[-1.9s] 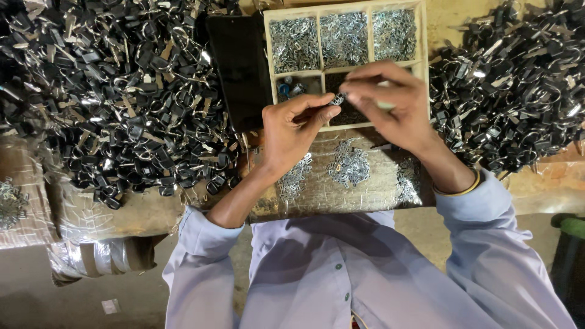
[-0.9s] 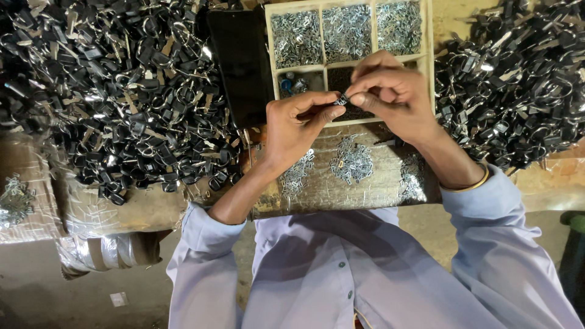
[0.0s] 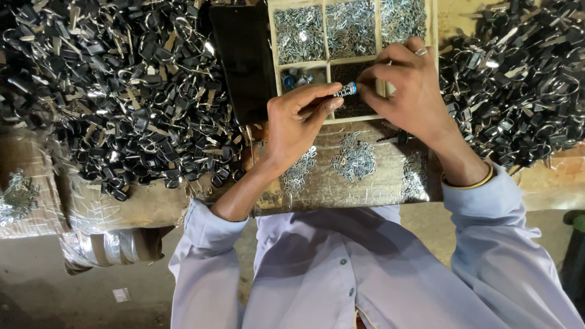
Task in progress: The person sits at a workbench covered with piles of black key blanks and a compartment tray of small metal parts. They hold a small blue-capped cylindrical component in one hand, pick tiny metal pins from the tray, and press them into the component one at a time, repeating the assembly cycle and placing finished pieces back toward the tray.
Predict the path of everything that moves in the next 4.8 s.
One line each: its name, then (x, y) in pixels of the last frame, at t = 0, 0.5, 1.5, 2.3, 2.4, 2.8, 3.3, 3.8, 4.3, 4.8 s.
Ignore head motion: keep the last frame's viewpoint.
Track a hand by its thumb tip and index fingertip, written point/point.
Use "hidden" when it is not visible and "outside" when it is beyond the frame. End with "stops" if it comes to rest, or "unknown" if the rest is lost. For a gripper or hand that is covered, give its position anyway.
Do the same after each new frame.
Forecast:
right hand: (362, 90)/(364, 84) (353, 92)/(351, 85) (352, 95)/(346, 88) (357, 83)/(361, 79) (353, 86)/(357, 82) (350, 90)/(352, 85) (351, 95)/(345, 87) stops

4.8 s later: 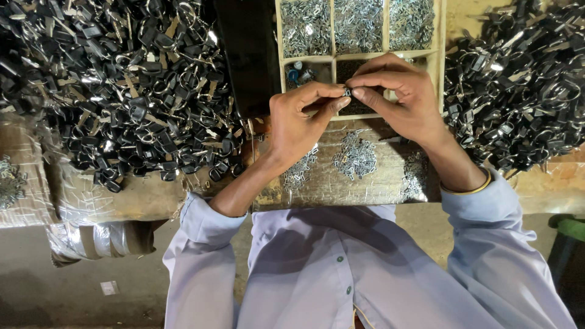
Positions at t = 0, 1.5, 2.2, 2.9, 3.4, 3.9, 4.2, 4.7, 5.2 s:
blue-capped lock cylinder: (346, 92) (344, 97) (325, 201) (335, 198) (337, 199) (331, 197) (333, 196) (322, 197) (312, 196)
left hand: (344, 100)/(341, 88) (334, 106)/(331, 94) (320, 209)/(319, 196) (332, 207)/(329, 194) (333, 207)/(329, 198) (329, 207)/(325, 194) (331, 206)/(326, 193) (317, 208)/(313, 199) (311, 207)/(305, 195)
right hand: (356, 91)/(352, 82) (402, 152)/(415, 141) (362, 210)/(366, 192) (351, 201)/(355, 193) (351, 204)/(352, 192) (352, 209)/(356, 204) (347, 204)/(347, 194) (332, 207)/(335, 194) (335, 209)/(332, 202)

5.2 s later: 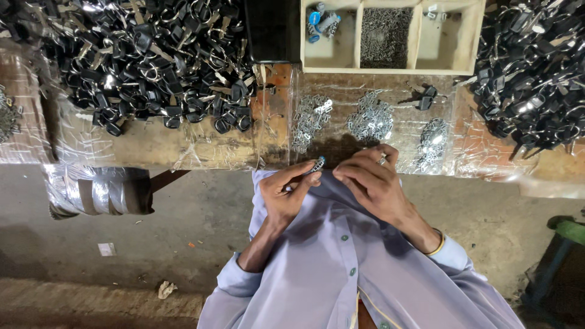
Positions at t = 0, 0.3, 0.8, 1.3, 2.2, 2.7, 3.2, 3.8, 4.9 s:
blue-capped lock cylinder: (316, 165) (323, 165) (321, 164) (319, 165) (339, 166) stops
left hand: (315, 176)/(310, 163) (320, 175)/(315, 164) (315, 175)/(312, 167) (316, 176)/(311, 164) (332, 177)/(331, 168) stops
right hand: (339, 179)/(337, 171) (335, 173)/(336, 160) (327, 174)/(328, 164) (344, 181)/(341, 169) (343, 179)/(349, 172) (393, 160)/(406, 143) (377, 185)/(384, 173) (351, 182)/(356, 178) (379, 183)/(384, 178)

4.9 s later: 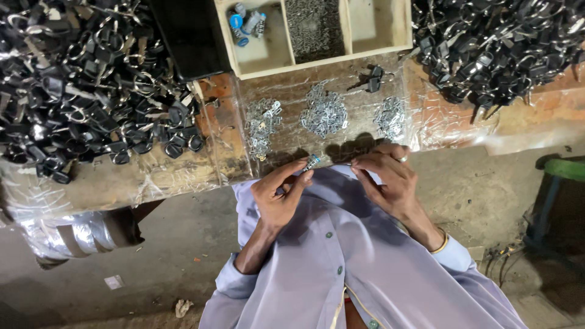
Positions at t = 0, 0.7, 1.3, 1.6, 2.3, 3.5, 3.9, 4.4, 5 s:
blue-capped lock cylinder: (311, 164) (315, 160) (315, 176) (312, 165) (316, 164) hidden hidden hidden hidden
black-headed keys on a ring: (373, 79) (373, 79) (373, 79) (405, 103) (342, 160) hidden hidden hidden hidden
black-headed keys on a ring: hidden hidden hidden hidden hidden (425, 61) (428, 62) (395, 70) (375, 83)
left hand: (307, 174)/(301, 162) (310, 173)/(308, 164) (311, 180)/(312, 171) (305, 166)/(307, 158) (315, 167)/(311, 159) (312, 162)/(310, 153) (258, 70)/(255, 57) (253, 36)/(255, 20) (289, 34)/(290, 20)
right hand: (354, 168)/(357, 163) (324, 170)/(328, 165) (340, 145)/(343, 126) (380, 111)/(393, 96) (332, 167)/(327, 157) (420, 61)/(427, 45) (431, 67)/(439, 52) (396, 80)/(399, 60) (369, 88)/(376, 74)

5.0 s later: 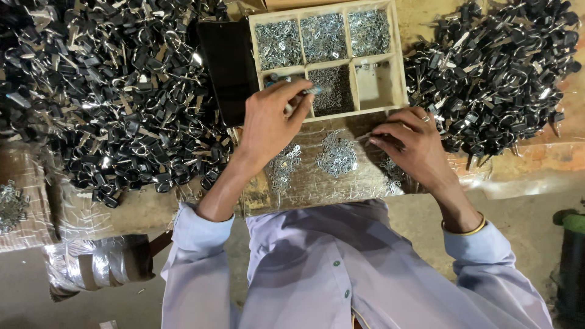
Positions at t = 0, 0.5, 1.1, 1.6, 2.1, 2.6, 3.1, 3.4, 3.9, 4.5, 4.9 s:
blue-capped lock cylinder: (311, 91) (323, 90) (325, 94) (322, 99) (320, 98) (321, 101) (323, 96) (322, 103) (321, 106) (321, 102) (323, 101)
left hand: (309, 97)/(310, 87) (320, 101)/(321, 84) (320, 106)/(318, 89) (322, 109)/(318, 93) (318, 107)/(316, 92) (319, 108)/(316, 94) stops
right hand: (374, 140)/(380, 130) (344, 101)/(347, 89) (338, 87)/(336, 82) (335, 99)/(333, 89) (332, 96)/(328, 88) (333, 99)/(329, 91) (340, 90)/(344, 82) (333, 100)/(331, 94) (331, 107)/(327, 99) (330, 103)/(325, 94) (333, 100)/(326, 94)

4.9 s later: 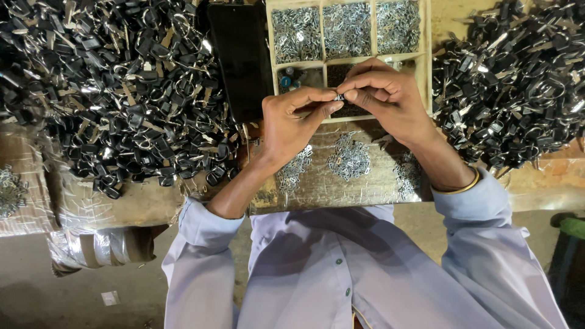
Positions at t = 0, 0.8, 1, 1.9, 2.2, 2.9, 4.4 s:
right hand: (349, 97)/(343, 89) (355, 89)/(360, 85) (355, 82)/(363, 77) (344, 92)/(347, 84) (348, 100)/(349, 89) (353, 91)/(353, 83) (393, 137)/(401, 129)

